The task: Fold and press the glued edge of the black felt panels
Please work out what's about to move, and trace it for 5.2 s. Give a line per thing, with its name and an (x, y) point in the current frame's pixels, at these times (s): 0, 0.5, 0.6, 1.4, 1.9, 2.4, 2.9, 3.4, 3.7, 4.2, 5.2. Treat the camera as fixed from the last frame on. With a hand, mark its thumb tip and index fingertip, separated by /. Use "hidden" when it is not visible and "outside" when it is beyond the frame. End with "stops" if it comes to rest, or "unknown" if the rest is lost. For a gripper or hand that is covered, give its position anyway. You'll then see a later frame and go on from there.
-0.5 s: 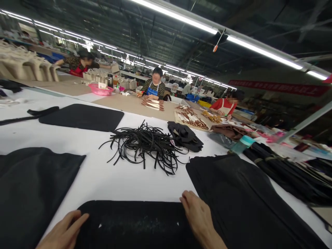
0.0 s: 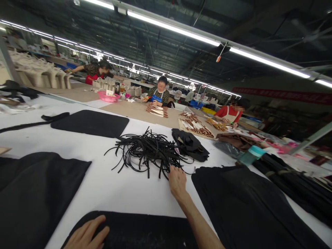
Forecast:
thin black strip: (171, 165) (155, 217) (149, 247) outside outside stops
right hand: (172, 174)/(169, 172) (166, 225)/(165, 232) outside outside (191, 248)/outside (188, 248)/outside (188, 248)/outside (188, 248)/outside (189, 247)/outside outside unknown

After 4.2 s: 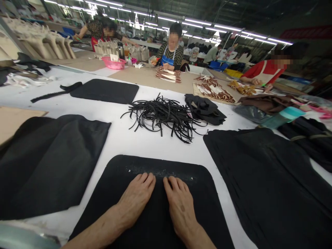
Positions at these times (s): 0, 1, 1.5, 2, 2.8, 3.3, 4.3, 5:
thin black strip: hidden hidden (138, 119) (144, 147) (162, 169) (164, 171) (160, 170) (161, 171)
left hand: (145, 189)/(156, 180) (113, 181)/(127, 173) (140, 129)/(137, 128) (137, 161)/(140, 165) (131, 166)/(128, 169) (129, 166)/(129, 169) (128, 167)/(127, 169) (124, 172)/(134, 170)

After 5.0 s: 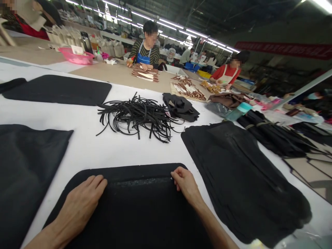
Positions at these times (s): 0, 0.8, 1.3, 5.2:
black felt panel with slit: (139, 211) (139, 211) (139, 211) (131, 186)
left hand: (91, 190)/(106, 184) (104, 193)/(130, 177) (102, 196)/(124, 178) (153, 192)/(154, 192)
right hand: (172, 172)/(174, 179) (177, 174)/(176, 174) (152, 187)/(143, 177) unknown

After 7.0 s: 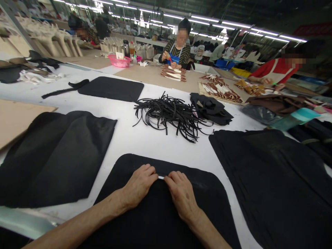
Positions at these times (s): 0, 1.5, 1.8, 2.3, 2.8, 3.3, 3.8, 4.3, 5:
black felt panel with slit: (158, 209) (168, 209) (168, 208) (158, 208) (159, 209) (157, 209) (153, 207) (153, 205) (155, 205)
left hand: (154, 178)/(156, 183) (130, 183)/(145, 181) (129, 181)/(142, 180) (126, 181)/(135, 179) (141, 190)/(152, 183) (142, 188)/(148, 189) (132, 171)/(138, 174) (137, 172)/(138, 176) (135, 173)/(141, 173)
right hand: (169, 181)/(164, 182) (206, 197)/(198, 189) (210, 197)/(199, 189) (211, 201)/(198, 188) (184, 194)/(174, 184) (173, 191)/(166, 191) (147, 174)/(144, 177) (147, 171)/(145, 175) (156, 174)/(152, 175)

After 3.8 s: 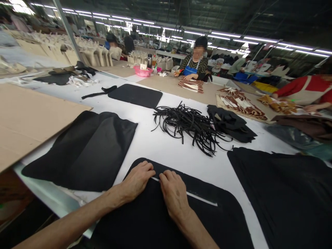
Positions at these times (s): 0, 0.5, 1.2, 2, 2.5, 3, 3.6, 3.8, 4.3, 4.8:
black felt panel with slit: (169, 214) (168, 212) (170, 213) (158, 169) (160, 184) (164, 203) (172, 210) (172, 209) (172, 209) (176, 213)
left hand: (150, 174)/(155, 178) (154, 176)/(154, 180) (152, 176)/(157, 177) (157, 178)/(155, 177) unknown
right hand: (164, 180)/(161, 182) (164, 177)/(161, 180) (172, 181)/(168, 182) unknown

